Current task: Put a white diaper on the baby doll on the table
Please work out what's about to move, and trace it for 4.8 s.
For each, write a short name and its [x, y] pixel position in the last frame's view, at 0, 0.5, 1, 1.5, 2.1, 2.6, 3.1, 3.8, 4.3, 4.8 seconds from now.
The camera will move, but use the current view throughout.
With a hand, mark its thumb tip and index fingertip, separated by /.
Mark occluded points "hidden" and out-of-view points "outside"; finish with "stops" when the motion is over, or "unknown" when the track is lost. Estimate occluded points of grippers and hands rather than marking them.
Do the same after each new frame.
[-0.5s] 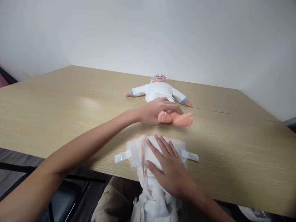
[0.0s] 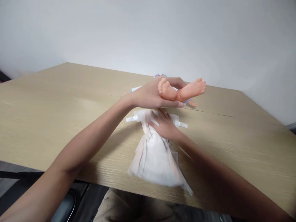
white diaper: [156, 145] [154, 124] [156, 130] [156, 130] [158, 128] [162, 112] [159, 110] [160, 120] [160, 122] [158, 121]
baby doll in white outfit: [164, 94] [162, 88] [163, 96] [161, 102] [160, 107] stops
left hand: [184, 106]/[189, 96] [184, 98]/[185, 89] [178, 122]/[183, 109] [138, 132]/[148, 123] [141, 137]/[147, 129] [152, 103]/[149, 103] [154, 92]/[152, 100] [177, 105]/[173, 104] [177, 118]/[174, 108] [174, 117]/[176, 100]
right hand: [149, 122]/[150, 112] [153, 101]/[153, 101] [171, 117]/[181, 106] [181, 132]/[170, 130] [179, 134]/[171, 127] [176, 108]/[175, 113] [168, 98]/[168, 104] [180, 120]/[185, 123] [186, 110]/[191, 121] [172, 106]/[171, 106]

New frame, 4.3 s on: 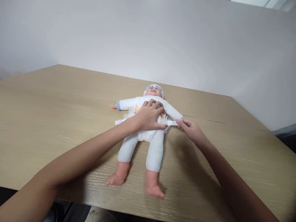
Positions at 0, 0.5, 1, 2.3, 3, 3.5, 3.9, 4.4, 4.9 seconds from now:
white diaper: [149, 129] [147, 129] [147, 122] [147, 124] [139, 125] [147, 124] stops
left hand: [167, 126]/[165, 115] [164, 125]/[166, 107] [128, 112]/[128, 106] [141, 104]/[138, 105] [134, 113]/[133, 112] [144, 137]/[135, 135] [143, 138]/[138, 137] [141, 134]/[133, 134] [142, 136]/[137, 130]
right hand: [176, 118]/[181, 128] [161, 113]/[161, 113] [163, 124]/[161, 113] [140, 106]/[137, 100] [144, 124]/[140, 118] [150, 141]/[155, 145] [149, 142]/[150, 142] [149, 138]/[154, 134] [153, 136]/[156, 136]

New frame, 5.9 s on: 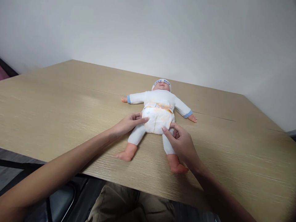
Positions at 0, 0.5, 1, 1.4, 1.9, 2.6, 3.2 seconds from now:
white diaper: [158, 120] [159, 118] [159, 118] outside outside outside outside
baby doll in white outfit: [159, 109] [159, 109] [159, 107] [201, 189] outside outside outside
left hand: [150, 118]/[150, 120] [140, 118]/[140, 113] [146, 100]/[141, 96] [141, 196]/[138, 156] outside outside outside
right hand: [163, 127]/[166, 131] [177, 131]/[177, 125] [177, 106]/[177, 103] [203, 142]/[191, 124] outside/[148, 215] outside outside

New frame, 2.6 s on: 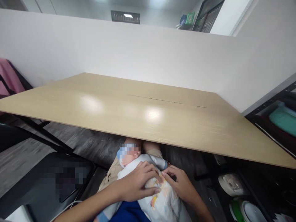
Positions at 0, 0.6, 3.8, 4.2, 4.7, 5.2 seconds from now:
white diaper: [162, 199] [159, 200] [153, 148] stops
baby doll in white outfit: [143, 182] [142, 183] [138, 185] [137, 186] [131, 197] [147, 200]
left hand: [160, 194]/[162, 183] [144, 199]/[142, 199] outside/[175, 207] outside/[177, 211] [105, 197]/[102, 185] [116, 196]/[111, 171]
right hand: [162, 172]/[161, 178] [153, 180]/[148, 173] [171, 151]/[169, 150] [149, 160]/[147, 152] [139, 168]/[139, 161] [170, 170]/[165, 156]

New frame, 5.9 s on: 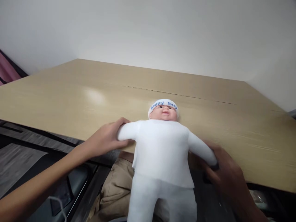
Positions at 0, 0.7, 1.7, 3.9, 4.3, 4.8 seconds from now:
white diaper: [162, 173] [162, 173] hidden outside [162, 190] [159, 194]
baby doll in white outfit: [163, 163] [162, 111] [166, 92] [167, 89] stops
left hand: [131, 140]/[130, 127] [143, 99]/[138, 96] [144, 86]/[141, 80] outside/[158, 210] [159, 194]/[152, 174] [160, 196]/[149, 173]
right hand: [200, 155]/[201, 143] [183, 107]/[187, 108] [185, 92]/[189, 86] outside [169, 189]/[170, 173] [173, 172]/[175, 155]

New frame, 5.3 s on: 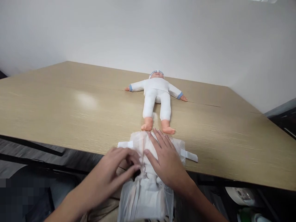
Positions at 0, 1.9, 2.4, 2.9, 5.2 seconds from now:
white diaper: [149, 173] hidden hidden [149, 109] [154, 100]
baby doll in white outfit: [157, 91] [157, 69] [154, 77] [155, 82] [154, 94]
left hand: [136, 166]/[139, 159] [169, 77]/[172, 69] [168, 87]/[172, 81] [166, 101]/[172, 91] [148, 87]/[145, 94]

